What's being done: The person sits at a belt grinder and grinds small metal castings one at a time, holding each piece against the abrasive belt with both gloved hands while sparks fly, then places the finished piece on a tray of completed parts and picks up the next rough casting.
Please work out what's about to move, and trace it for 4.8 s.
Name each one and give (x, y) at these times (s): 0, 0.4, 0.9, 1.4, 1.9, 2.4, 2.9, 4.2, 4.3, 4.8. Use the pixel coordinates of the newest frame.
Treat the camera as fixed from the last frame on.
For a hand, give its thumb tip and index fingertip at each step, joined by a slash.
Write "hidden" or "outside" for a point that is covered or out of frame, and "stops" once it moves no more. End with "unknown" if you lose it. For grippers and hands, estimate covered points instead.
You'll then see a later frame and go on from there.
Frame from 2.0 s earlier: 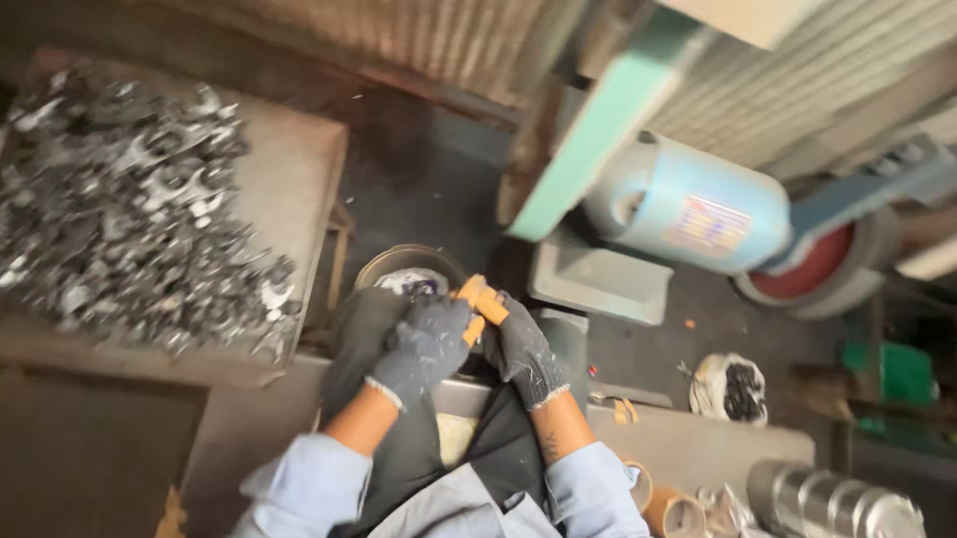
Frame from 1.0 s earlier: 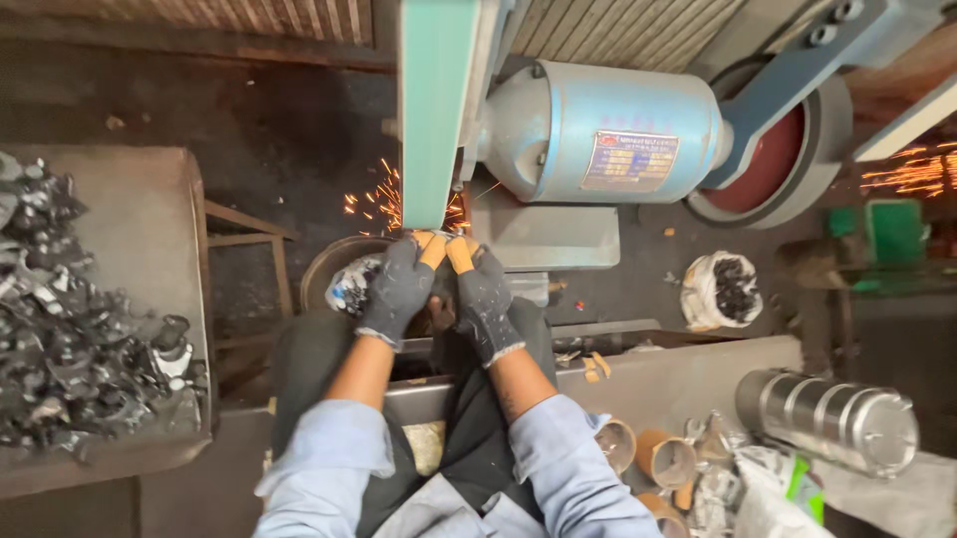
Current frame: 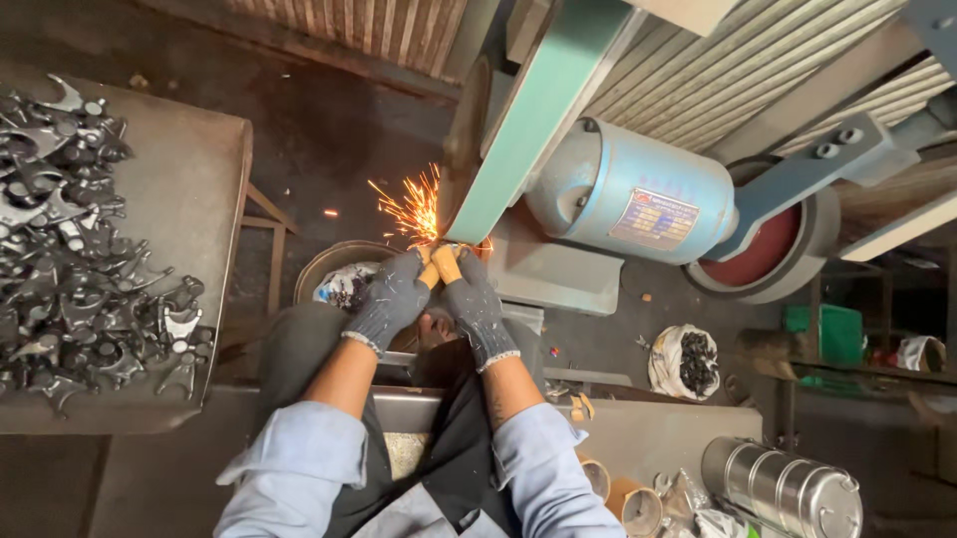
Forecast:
forked metal casting: (446, 244) (447, 253) (443, 243) (476, 256) (464, 281) (455, 284) (457, 306) (457, 254) (476, 262) (458, 284)
left hand: (429, 272)/(427, 259) (439, 277)/(425, 264) (437, 261)/(439, 250) (462, 273)/(459, 263) (470, 318)/(477, 284) (459, 304)/(462, 280) (465, 342)/(473, 309) (442, 284)/(455, 291) (465, 286)/(467, 302) (338, 265)/(340, 242)
right hand: (443, 251)/(445, 249) (465, 244)/(444, 245) (450, 252)/(440, 249) (487, 264)/(477, 261) (466, 315)/(463, 284) (448, 300)/(450, 263) (456, 336)/(464, 306) (466, 262)/(453, 256) (485, 259)/(469, 252) (476, 287)/(485, 266)

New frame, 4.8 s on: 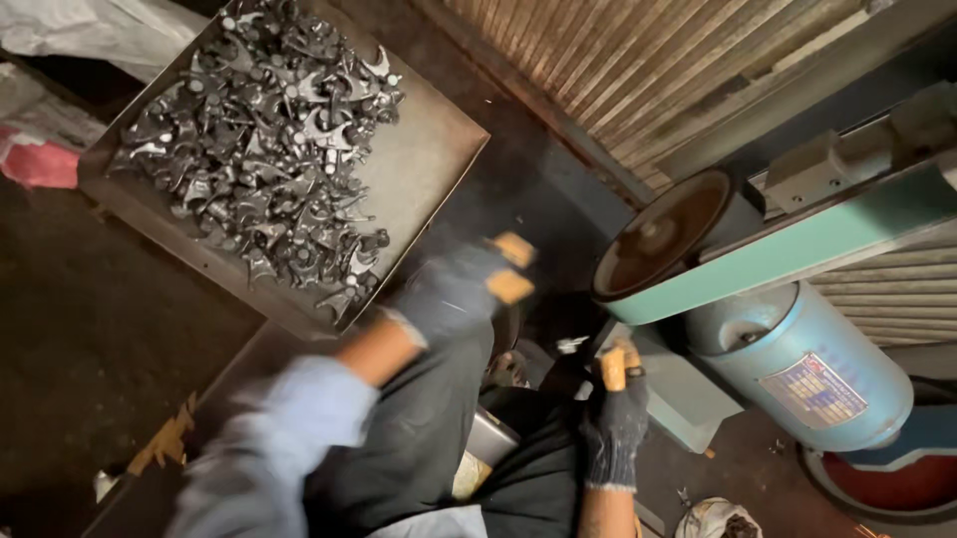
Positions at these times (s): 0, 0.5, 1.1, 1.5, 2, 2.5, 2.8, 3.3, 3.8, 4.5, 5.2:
forked metal casting: (360, 265) (466, 286) (578, 308) (596, 325) (611, 349) (579, 307) (588, 315) (587, 319) (604, 325) (591, 329) (576, 374)
left hand: (505, 281)/(517, 264) (512, 340)/(516, 327) (569, 309)/(556, 305) (578, 331)/(581, 319) (576, 359)/(595, 343) (547, 321)/(549, 306) (563, 338)/(559, 326) (563, 324)/(580, 308) (582, 337)/(581, 323) (586, 319)/(595, 326) (572, 406)/(593, 367)
right hand: (595, 359)/(608, 344) (528, 338)/(531, 320) (554, 317)/(559, 305) (602, 336)/(593, 328) (608, 357)/(629, 336) (577, 309)/(572, 304) (592, 320)/(579, 311) (599, 332)/(594, 318) (615, 332)/(600, 327) (575, 332)/(583, 312) (549, 403)/(572, 368)

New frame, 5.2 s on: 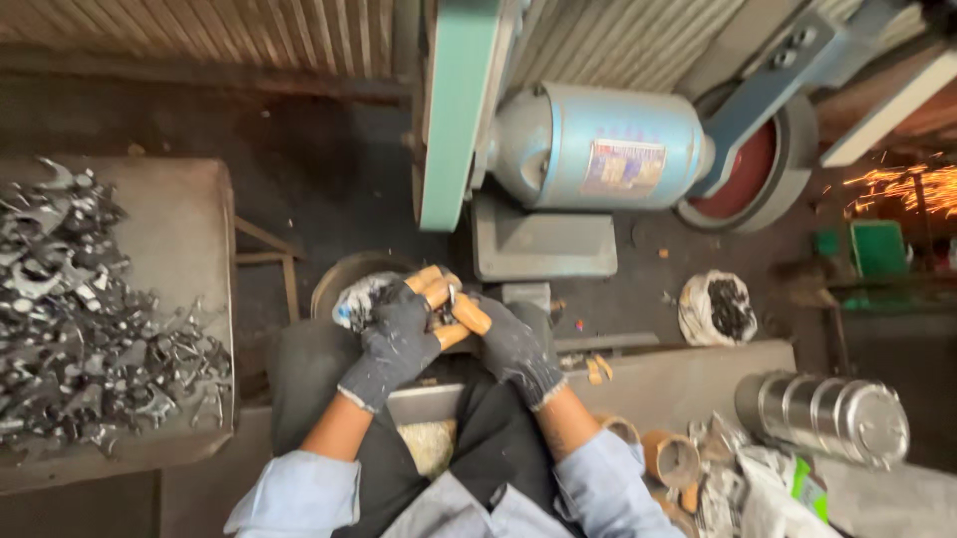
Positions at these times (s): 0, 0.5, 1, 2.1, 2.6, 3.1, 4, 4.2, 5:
forked metal casting: (449, 300) (436, 249) (442, 247) hidden hidden hidden hidden hidden hidden
forked metal casting: (188, 321) (188, 321) (188, 321) hidden (417, 299) (419, 256) (456, 265) (451, 263) (438, 240)
left hand: (465, 326)/(456, 284) (445, 279)/(444, 275) (432, 289)/(439, 273) (204, 311)/(196, 297) (412, 313)/(403, 308) (424, 266)/(432, 257) (451, 291)/(443, 263) (444, 289)/(439, 276) (438, 268)/(434, 254)
right hand: (457, 335)/(450, 296) (429, 260)/(430, 256) (441, 263)/(434, 256) (413, 322)/(413, 308) (423, 302)/(409, 290) (441, 252)/(427, 251) (455, 271)/(468, 241) (447, 265)/(457, 250) (443, 246)/(446, 249)

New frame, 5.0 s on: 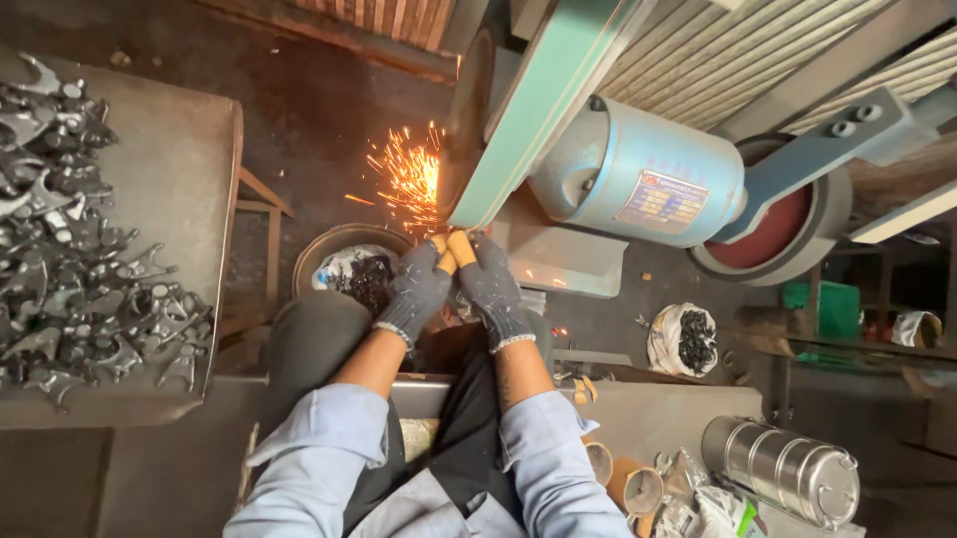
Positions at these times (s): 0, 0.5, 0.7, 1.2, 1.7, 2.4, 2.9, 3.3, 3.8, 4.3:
forked metal casting: (452, 232) (452, 245) (460, 242) (447, 236) (462, 235) (468, 251) (463, 278) (461, 290) (450, 251) (458, 234)
left hand: (443, 259)/(441, 243) (450, 258)/(450, 239) (447, 259)/(453, 244) (433, 265)/(436, 248) (445, 251)/(445, 237) (474, 267)/(480, 261) (454, 305)/(458, 262) (467, 325)/(474, 282) (452, 272)/(460, 256) (445, 265)/(447, 257)
right hand: (456, 239)/(455, 241) (453, 255)/(444, 243) (466, 249)/(457, 234) (452, 239)/(433, 237) (468, 244)/(454, 241) (452, 281)/(447, 255) (443, 307)/(466, 252) (458, 324)/(460, 283) (450, 260)/(439, 248) (451, 250)/(443, 235)

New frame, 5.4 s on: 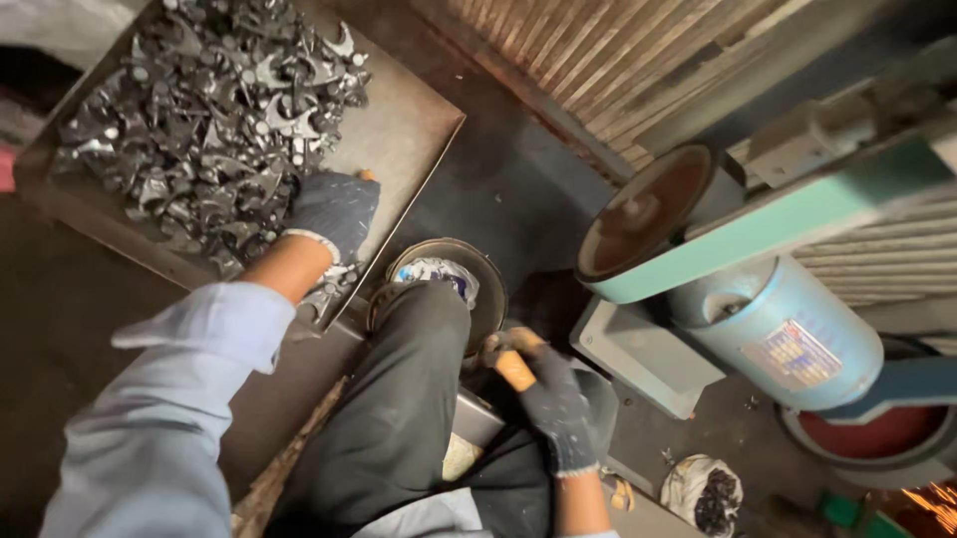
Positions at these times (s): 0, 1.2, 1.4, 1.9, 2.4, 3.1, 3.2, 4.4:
forked metal casting: hidden (540, 318) (554, 302) (571, 297) (594, 312) (570, 295) (565, 294) (581, 305)
left hand: (359, 211)/(360, 210) (531, 321)/(527, 315) (538, 318)/(524, 310) (534, 298)/(538, 287) (571, 330)/(573, 319) (535, 313)/(538, 301) (545, 319)/(541, 311) (564, 325)/(564, 314)
right hand: (508, 359)/(517, 338) (540, 336)/(538, 311) (563, 312)/(543, 299) (582, 316)/(570, 306) (611, 326)/(603, 312) (570, 302)/(564, 302) (572, 305)/(566, 302) (587, 329)/(574, 322)

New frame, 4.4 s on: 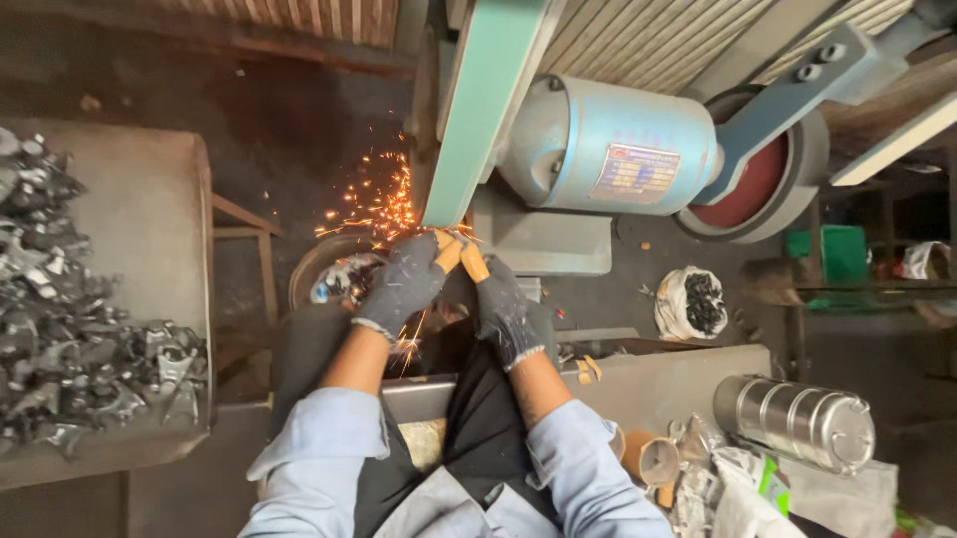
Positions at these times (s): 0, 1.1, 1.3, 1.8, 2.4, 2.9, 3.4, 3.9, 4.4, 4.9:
forked metal casting: (455, 233) (441, 272) (441, 302) (432, 237) (434, 252) (455, 255) (472, 237) hidden hidden hidden
forked metal casting: hidden hidden hidden hidden hidden hidden hidden (253, 292) (430, 280) (437, 230)
left hand: (450, 262)/(448, 251) (435, 307)/(437, 258) (470, 331)/(452, 273) (446, 265)/(456, 257) (422, 291)/(413, 259) (455, 285)/(457, 292) (435, 253)/(426, 234) (227, 291)/(216, 266) (423, 299)/(427, 293) (426, 241)/(431, 227)
right hand: (470, 253)/(460, 252) (431, 306)/(448, 281) (444, 333)/(438, 298) (420, 256)/(415, 245) (431, 264)/(422, 258) (459, 254)/(447, 248) (480, 236)/(483, 216) (363, 341)/(363, 299) (454, 287)/(432, 288) (446, 245)/(441, 237)

